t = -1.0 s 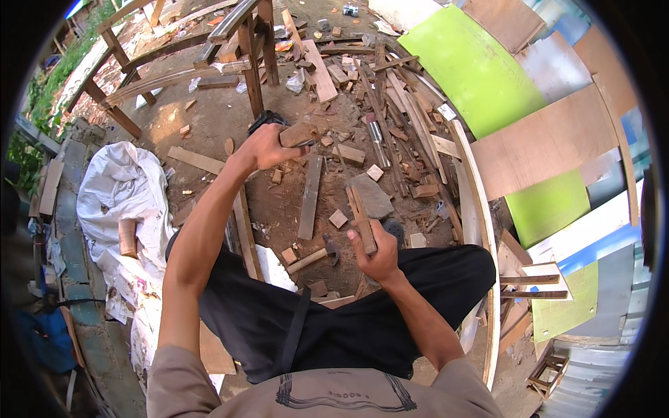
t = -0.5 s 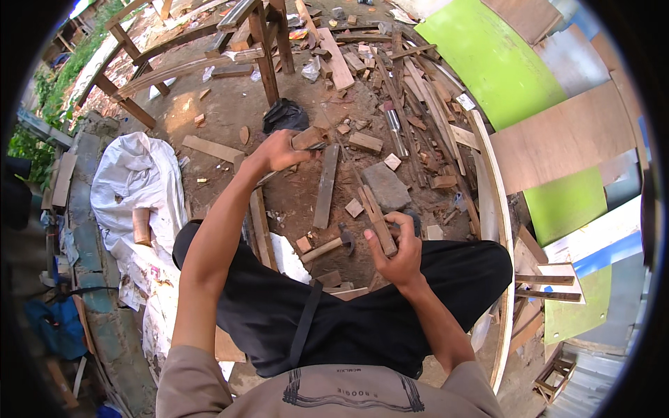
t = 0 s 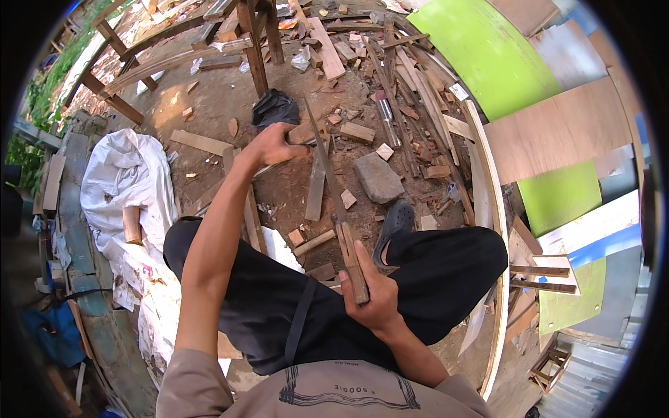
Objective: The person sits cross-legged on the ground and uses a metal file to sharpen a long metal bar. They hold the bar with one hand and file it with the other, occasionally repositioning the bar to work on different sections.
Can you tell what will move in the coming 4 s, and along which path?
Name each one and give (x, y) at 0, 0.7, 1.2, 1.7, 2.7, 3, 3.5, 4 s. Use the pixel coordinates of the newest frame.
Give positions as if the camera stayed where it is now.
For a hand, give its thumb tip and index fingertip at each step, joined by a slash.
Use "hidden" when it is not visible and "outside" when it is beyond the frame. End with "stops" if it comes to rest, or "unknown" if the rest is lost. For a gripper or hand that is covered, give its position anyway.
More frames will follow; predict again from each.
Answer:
hand saw with wooden handle: (338, 209) (335, 184) (332, 208) (322, 205) (318, 216) (322, 216) (326, 216) (331, 222)
brown wooden post: (300, 135) (304, 146) (289, 132) (285, 132) (286, 144) (284, 144) (289, 143) (289, 137)
left hand: (307, 154)/(298, 140) (310, 163)/(304, 144) (296, 152)/(290, 136) (295, 151)/(288, 132) (292, 161)/(286, 136) (291, 162)/(287, 138) (297, 161)/(290, 137) (298, 158)/(283, 126)
right hand: (343, 274)/(361, 240) (334, 240)/(351, 202) (334, 271)/(356, 232) (326, 270)/(345, 229) (321, 270)/(344, 224) (325, 268)/(347, 223) (336, 287)/(357, 244) (334, 288)/(354, 250)

